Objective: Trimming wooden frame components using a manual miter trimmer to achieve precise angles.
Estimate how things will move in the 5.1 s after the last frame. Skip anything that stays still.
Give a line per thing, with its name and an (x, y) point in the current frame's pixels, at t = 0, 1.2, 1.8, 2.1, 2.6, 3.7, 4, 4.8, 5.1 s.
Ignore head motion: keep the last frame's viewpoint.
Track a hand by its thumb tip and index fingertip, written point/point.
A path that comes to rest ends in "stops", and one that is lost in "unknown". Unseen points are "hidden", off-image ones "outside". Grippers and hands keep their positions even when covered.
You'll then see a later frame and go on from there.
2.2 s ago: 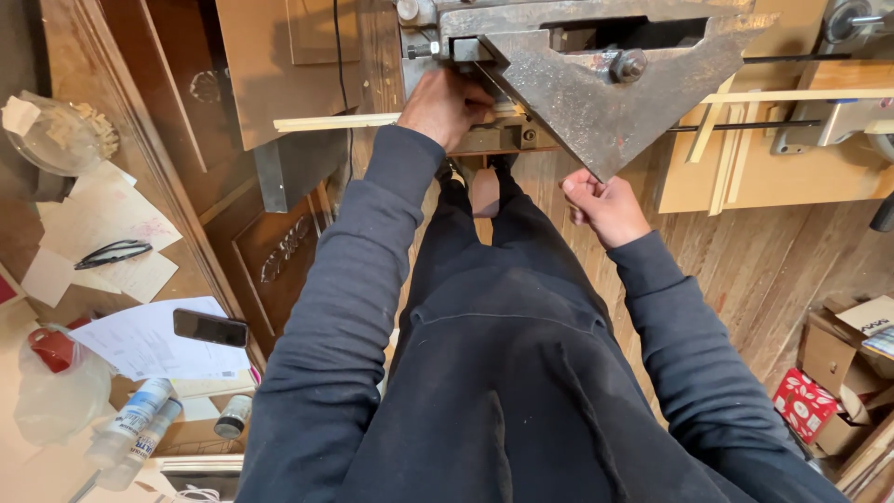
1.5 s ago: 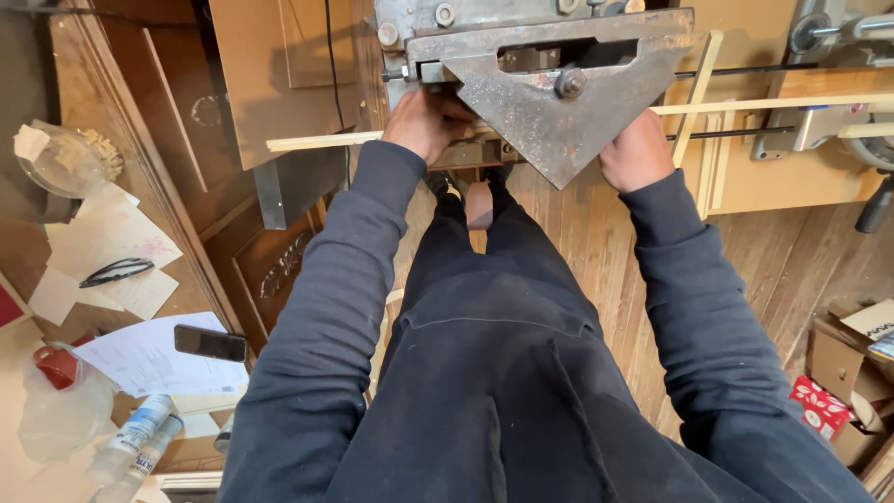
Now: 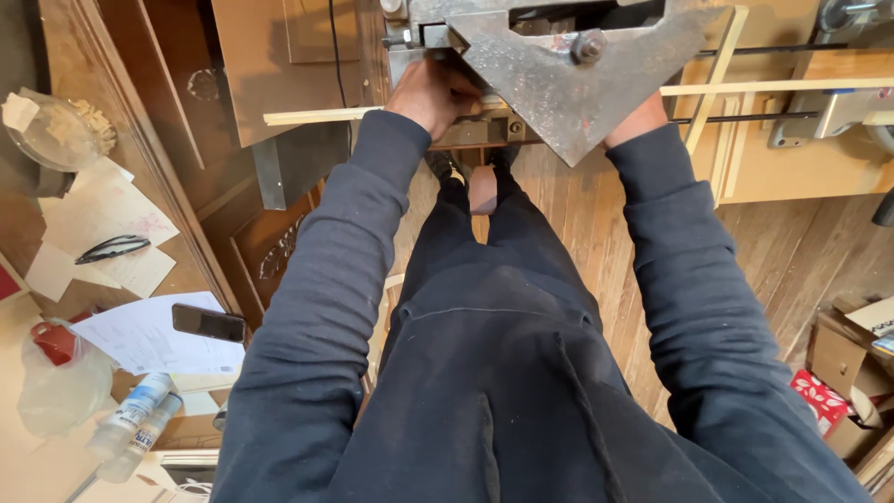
long pale wooden frame moulding: (789, 85) (825, 77) (801, 77) (746, 93) (752, 94) (750, 90) (761, 90) (769, 85) (782, 81)
left hand: (477, 105)/(475, 94) (459, 104)/(458, 72) (463, 109)/(459, 85) (460, 107)/(464, 80) (465, 113)/(466, 80) (464, 111)/(455, 101) (467, 112)/(460, 99) (470, 113)/(462, 95) (470, 118)/(465, 104)
right hand: (577, 84)/(576, 59) (556, 109)/(560, 87) (553, 110)/(565, 81) (550, 120)/(567, 84) (550, 120)/(565, 90) (552, 122)/(554, 105) stops

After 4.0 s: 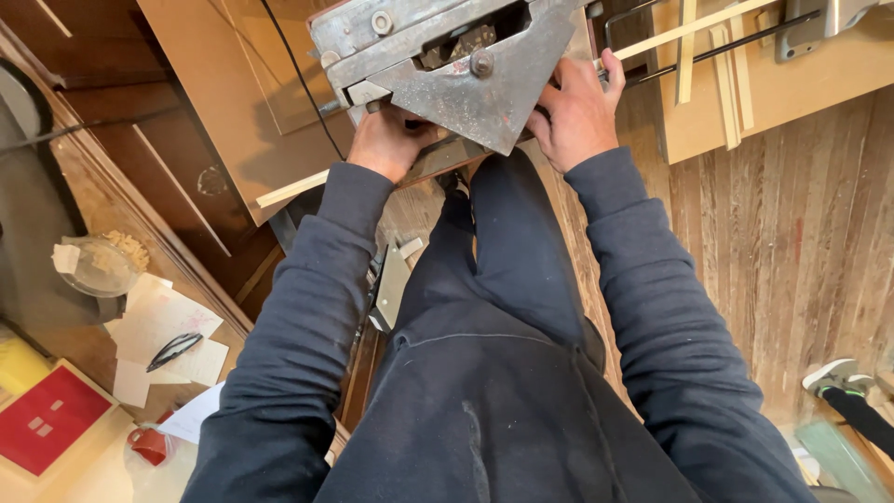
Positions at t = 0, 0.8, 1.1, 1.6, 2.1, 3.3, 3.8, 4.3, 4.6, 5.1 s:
long pale wooden frame moulding: (738, 10) (744, 1) outside (749, 5) (745, 4) (752, 6) (751, 5) outside (735, 7) outside
right hand: (527, 114)/(525, 97) (533, 114)/(528, 98) (533, 114)/(528, 98) (529, 116)/(526, 100) (531, 112)/(525, 100) (531, 117)/(524, 96) (532, 117)/(526, 100) (541, 111)/(535, 79) (540, 113)/(533, 88) (548, 116)/(550, 101)

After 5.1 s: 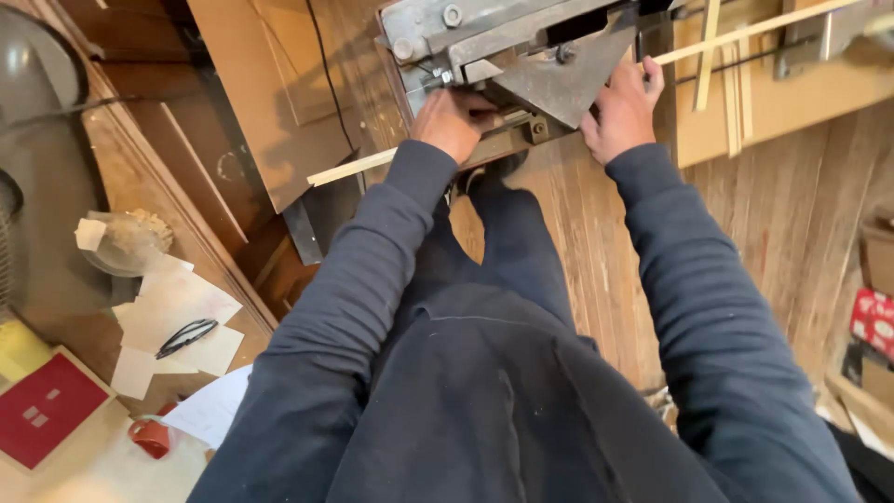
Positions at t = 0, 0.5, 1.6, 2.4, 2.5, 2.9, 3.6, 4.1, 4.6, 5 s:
short pale wooden frame moulding: (413, 148) (428, 159) (423, 163) (424, 159) (425, 160) (424, 159) (427, 156) (430, 156) (434, 157) (437, 154)
long pale wooden frame moulding: (777, 22) (790, 41) (787, 39) (783, 40) (783, 41) (778, 42) (782, 43) (773, 47) (765, 53) (732, 61)
right hand: (595, 126)/(597, 113) (592, 121)/(594, 96) (592, 113)/(598, 89) (589, 113)/(593, 92) (586, 118)/(593, 94) (588, 122)/(590, 100) stops

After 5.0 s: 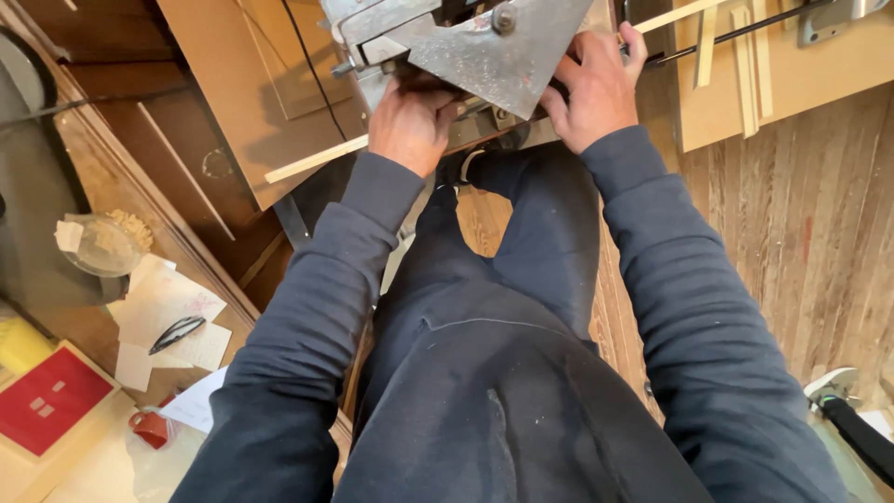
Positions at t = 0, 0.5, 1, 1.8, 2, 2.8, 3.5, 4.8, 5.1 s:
short pale wooden frame moulding: (379, 137) (375, 140) (374, 139) (380, 151) (372, 139) (313, 172) (436, 282) (491, 310) (488, 307)
long pale wooden frame moulding: (705, 4) outside outside outside outside outside outside outside outside
left hand: (458, 108)/(457, 100) (458, 109)/(456, 100) (457, 108)/(456, 100) (457, 115)/(456, 111) (454, 109)/(450, 100) (402, 134)/(396, 125) (452, 258)/(462, 245) (507, 287)/(514, 273) (504, 288)/(511, 274)
right hand: (548, 93)/(544, 71) (552, 94)/(543, 73) (554, 89)/(544, 73) (555, 101)/(555, 74) (555, 89)/(551, 57) (540, 87)/(542, 48) (567, 60)/(560, 48) outside outside

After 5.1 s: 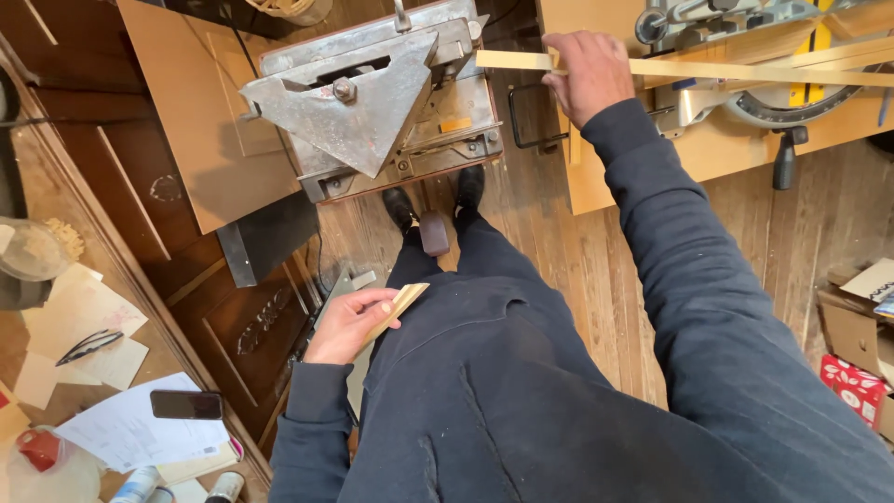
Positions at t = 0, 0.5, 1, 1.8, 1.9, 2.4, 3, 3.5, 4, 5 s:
short pale wooden frame moulding: (374, 323) (372, 322) (354, 312) (358, 301) (359, 300) (370, 293) (374, 289) (374, 289) (379, 288) (373, 264)
long pale wooden frame moulding: (740, 71) (699, 64) stops
small flat wooden piece: (455, 124) hidden hidden hidden hidden hidden hidden hidden hidden (428, 258)
left hand: (390, 306)/(401, 295) (382, 293)/(397, 282) (346, 258)/(375, 249) (365, 247)/(369, 257) (368, 249)/(375, 254) (362, 294)/(379, 277) (366, 291)/(382, 276) (377, 297)/(386, 290) (383, 299)/(390, 299) (373, 279)/(372, 280)
right hand: (546, 77)/(552, 40) (453, 143)/(458, 115) (445, 137)/(454, 118) (383, 245)/(383, 247) (383, 243)/(384, 245) (399, 230)/(403, 232) (401, 227)/(404, 228) (403, 225)/(407, 228) (412, 226)/(414, 231) (430, 260)/(417, 262)

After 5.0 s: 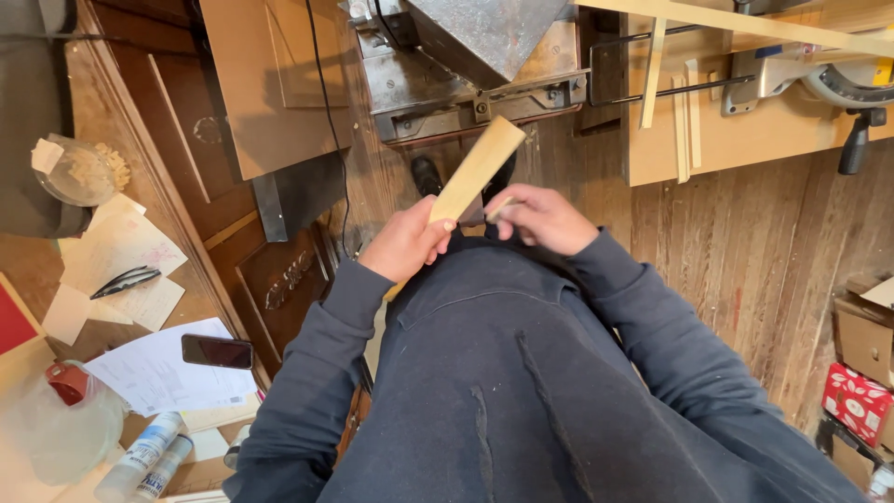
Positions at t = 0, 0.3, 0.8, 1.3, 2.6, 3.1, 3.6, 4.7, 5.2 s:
short pale wooden frame moulding: (450, 207) (445, 226) (419, 245) (424, 227) (587, 298) (615, 292) (615, 302) (603, 273) (596, 279)
small flat wooden piece: (500, 208) hidden hidden hidden (628, 239) (562, 290) hidden (509, 254) hidden
left hand: (450, 222)/(446, 225) (454, 230)/(448, 225) (445, 257)/(442, 248) (428, 254)/(422, 228) (548, 305)/(546, 258) (573, 284)/(572, 245) (565, 292)/(564, 245) (461, 282)/(427, 242) (511, 288)/(514, 258)
right hand: (506, 209)/(490, 211) (567, 175)/(549, 182) (467, 271)/(472, 254) (479, 271)/(477, 243) (620, 252)/(611, 231) (577, 295)/(569, 286) (566, 297)/(564, 280) (610, 294)/(624, 256) (598, 295)/(609, 256)

